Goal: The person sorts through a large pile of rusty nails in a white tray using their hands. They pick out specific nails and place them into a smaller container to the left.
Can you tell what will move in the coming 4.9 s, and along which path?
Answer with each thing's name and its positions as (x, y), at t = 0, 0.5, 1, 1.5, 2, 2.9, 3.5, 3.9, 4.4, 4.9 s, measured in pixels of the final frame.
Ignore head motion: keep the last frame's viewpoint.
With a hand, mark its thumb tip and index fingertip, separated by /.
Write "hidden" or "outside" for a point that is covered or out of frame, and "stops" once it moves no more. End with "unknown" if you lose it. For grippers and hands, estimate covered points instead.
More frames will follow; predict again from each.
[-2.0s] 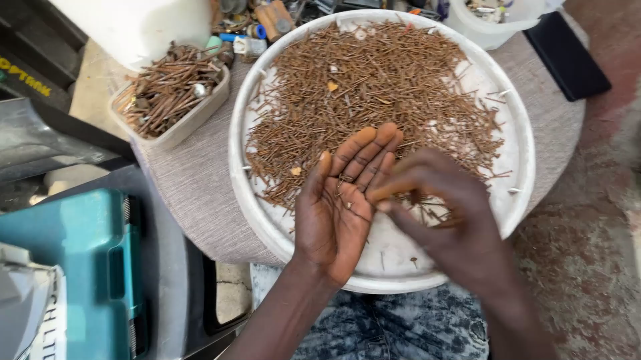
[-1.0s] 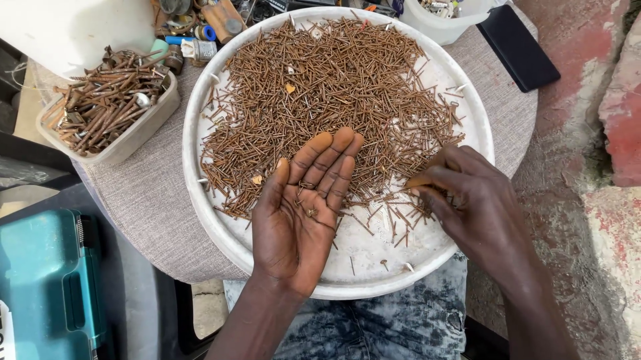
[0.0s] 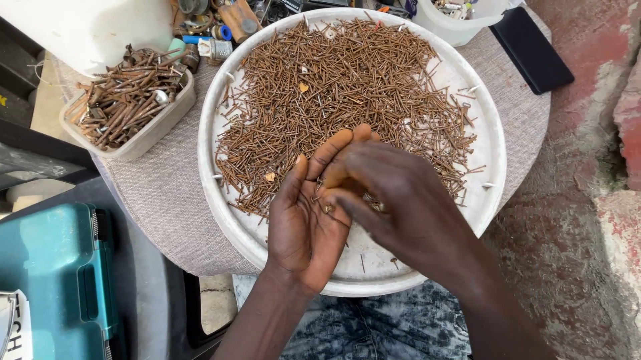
handful of small rusty tacks: (322, 200) (314, 182) (374, 24) (371, 28) (370, 28) (370, 27) (372, 31) (368, 30) (373, 27) (374, 28)
left hand: (305, 154)/(350, 132) (292, 136)/(336, 111) outside outside outside outside outside outside outside outside
right hand: (327, 198)/(334, 199) (400, 187)/(396, 168) (401, 164)/(397, 166) (393, 165)/(390, 159) (379, 21)/(378, 31) (403, 173)/(408, 177) (386, 20)/(381, 20) (425, 92)/(429, 88) (463, 173)/(455, 164) (464, 208)/(464, 180)

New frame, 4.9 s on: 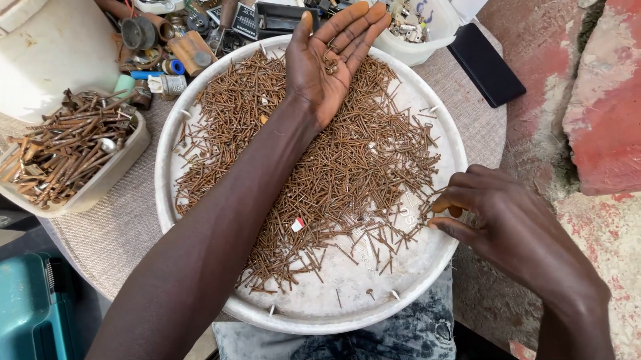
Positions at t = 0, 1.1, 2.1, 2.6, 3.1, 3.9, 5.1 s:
right hand: (434, 237)/(432, 207) (418, 129)/(422, 137) (432, 184)/(424, 169) (441, 151)/(431, 153) (363, 34)/(350, 29) (422, 164)/(410, 150) (411, 178)/(399, 173)

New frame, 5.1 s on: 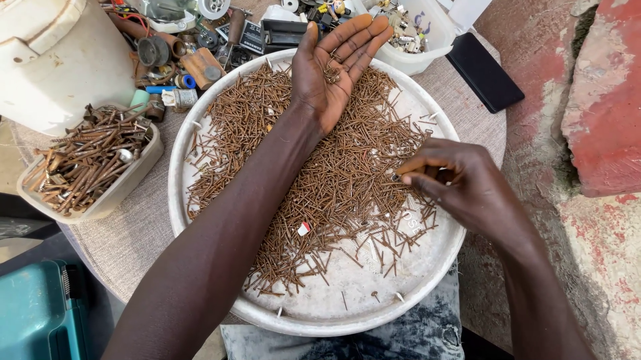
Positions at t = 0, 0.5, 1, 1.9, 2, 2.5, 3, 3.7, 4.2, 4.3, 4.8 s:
handful of small rusty tacks: (332, 73) (332, 74) (334, 74) (339, 72) (332, 69) (316, 57) (319, 57) (321, 59) stops
left hand: (312, 21)/(368, 23) (311, 23)/(368, 25) (313, 18)/(372, 22) (316, 28)/(361, 23) (308, 19)/(364, 13) (289, 9)/(343, 3) (291, 8)/(347, 5) (297, 9)/(352, 8) stops
right hand: (410, 183)/(399, 177) (401, 156)/(398, 147) (386, 115)/(385, 112) (365, 34)/(349, 24) (384, 48)/(373, 38) (393, 175)/(378, 163) (388, 198)/(387, 192) (418, 206)/(389, 192) (377, 211)/(373, 205) (389, 213)/(357, 202) (376, 204)/(375, 194)

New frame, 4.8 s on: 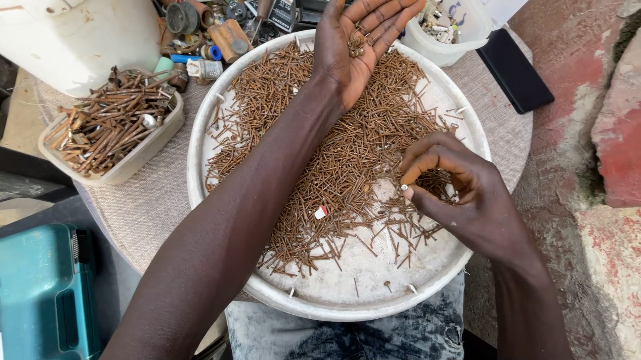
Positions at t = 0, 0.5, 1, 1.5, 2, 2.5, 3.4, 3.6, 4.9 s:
handful of small rusty tacks: (358, 44) (358, 46) (361, 49) (366, 42) (366, 41) (346, 34) (352, 37) stops
silver nail: (404, 187) (420, 174) (190, 100) (131, 94) hidden hidden hidden hidden hidden
right hand: (405, 194)/(405, 183) (426, 177)/(426, 176) (193, 109)/(189, 101) (142, 108)/(132, 105) (176, 89)/(158, 57) (390, 181)/(370, 170) (380, 192)/(384, 194) (381, 186)/(361, 181) (358, 212)/(359, 201)

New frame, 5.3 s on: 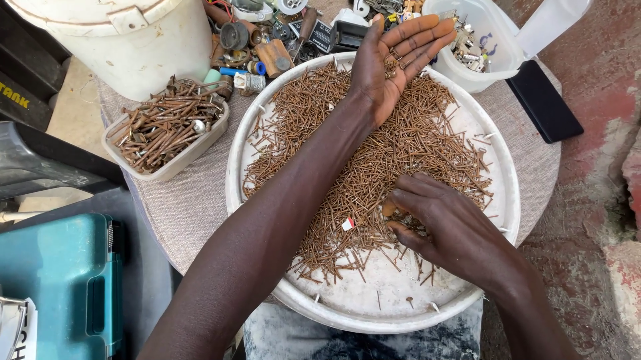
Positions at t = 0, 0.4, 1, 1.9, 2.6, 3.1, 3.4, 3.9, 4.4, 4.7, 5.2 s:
handful of small rusty tacks: (391, 65) (393, 66) (393, 66) (394, 66) (395, 67) stops
left hand: (378, 13)/(436, 22) (378, 14)/(437, 24) (381, 15)/(438, 27) (393, 15)/(438, 23) (396, 18)/(435, 21) (396, 17)/(434, 22) (399, 19)/(437, 23) (381, 17)/(442, 27) (385, 32)/(415, 34) (390, 24)/(431, 21) (415, 54)/(426, 27)
right hand: (389, 231)/(386, 212) (436, 215)/(437, 214) (418, 215)/(401, 208) (469, 191)/(454, 199) (412, 216)/(404, 216) (408, 211)/(386, 199) (398, 212)/(388, 208) (455, 197)/(445, 195) (423, 37)/(408, 52) (461, 31)/(453, 42) (457, 175)/(451, 146)

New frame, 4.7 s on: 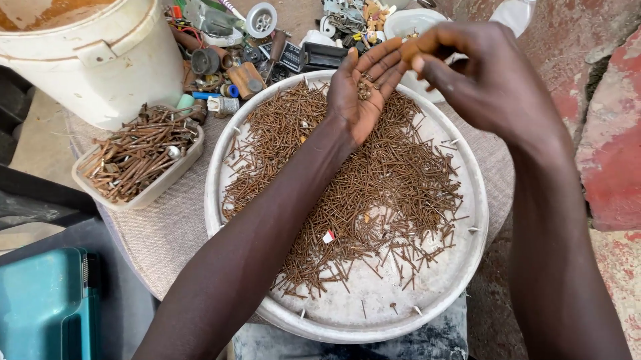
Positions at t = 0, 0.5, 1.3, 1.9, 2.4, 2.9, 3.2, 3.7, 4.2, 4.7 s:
handful of small rusty tacks: (365, 89) (363, 91) (365, 89) (361, 88) hidden hidden hidden (366, 96) (378, 101) (371, 98)
left hand: (352, 48)/(390, 44) (378, 75)/(386, 49) (377, 71)/(396, 47) (367, 59)/(383, 59) (365, 48)/(390, 67) (367, 49)/(394, 69) (366, 50)/(395, 70) (361, 50)/(395, 68) (359, 53)/(415, 63) (355, 50)/(409, 61)
right hand: (412, 57)/(407, 66) (426, 186)/(418, 158) (407, 246)/(386, 228) (392, 185)/(392, 183) (392, 175)/(388, 172) (421, 157)/(427, 156) (412, 158)/(416, 173) (401, 157)/(406, 157) (412, 91)/(408, 91) (404, 175)/(400, 172)

